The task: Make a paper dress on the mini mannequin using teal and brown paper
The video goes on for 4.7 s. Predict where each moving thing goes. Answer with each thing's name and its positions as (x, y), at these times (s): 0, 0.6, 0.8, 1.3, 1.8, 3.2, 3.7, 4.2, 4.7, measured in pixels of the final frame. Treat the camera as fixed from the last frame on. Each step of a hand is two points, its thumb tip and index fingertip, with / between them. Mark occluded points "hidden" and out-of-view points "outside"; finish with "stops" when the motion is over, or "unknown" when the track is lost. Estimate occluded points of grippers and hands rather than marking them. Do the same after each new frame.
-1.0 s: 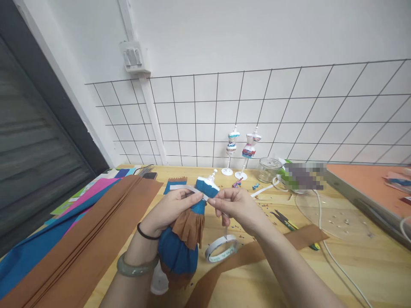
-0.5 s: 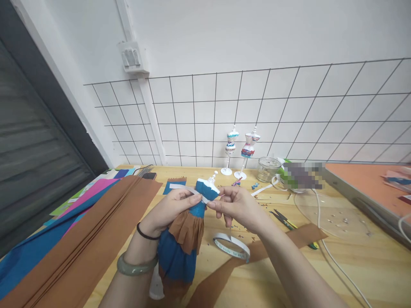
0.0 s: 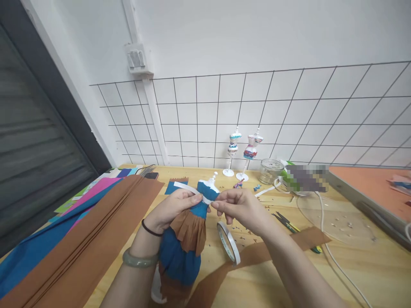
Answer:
mini mannequin in teal and brown paper dress: (189, 232) (188, 232) (189, 226) (187, 226) (188, 229) (198, 210) (195, 215) (192, 207) (193, 205)
left hand: (206, 195)/(210, 207) (202, 195)/(205, 198) (204, 195)/(203, 191) (204, 193)/(203, 189) (206, 197)/(207, 196) (218, 237)/(219, 232) (208, 202)/(211, 197) (213, 198)/(212, 192) (211, 197)/(211, 189)
right hand: (210, 204)/(216, 211) (208, 205)/(216, 215) (208, 202)/(213, 210) (209, 201)/(215, 208) (210, 204)/(216, 190) (216, 198)/(222, 186) (215, 199)/(220, 192) (217, 195)/(222, 185) (216, 200)/(220, 178)

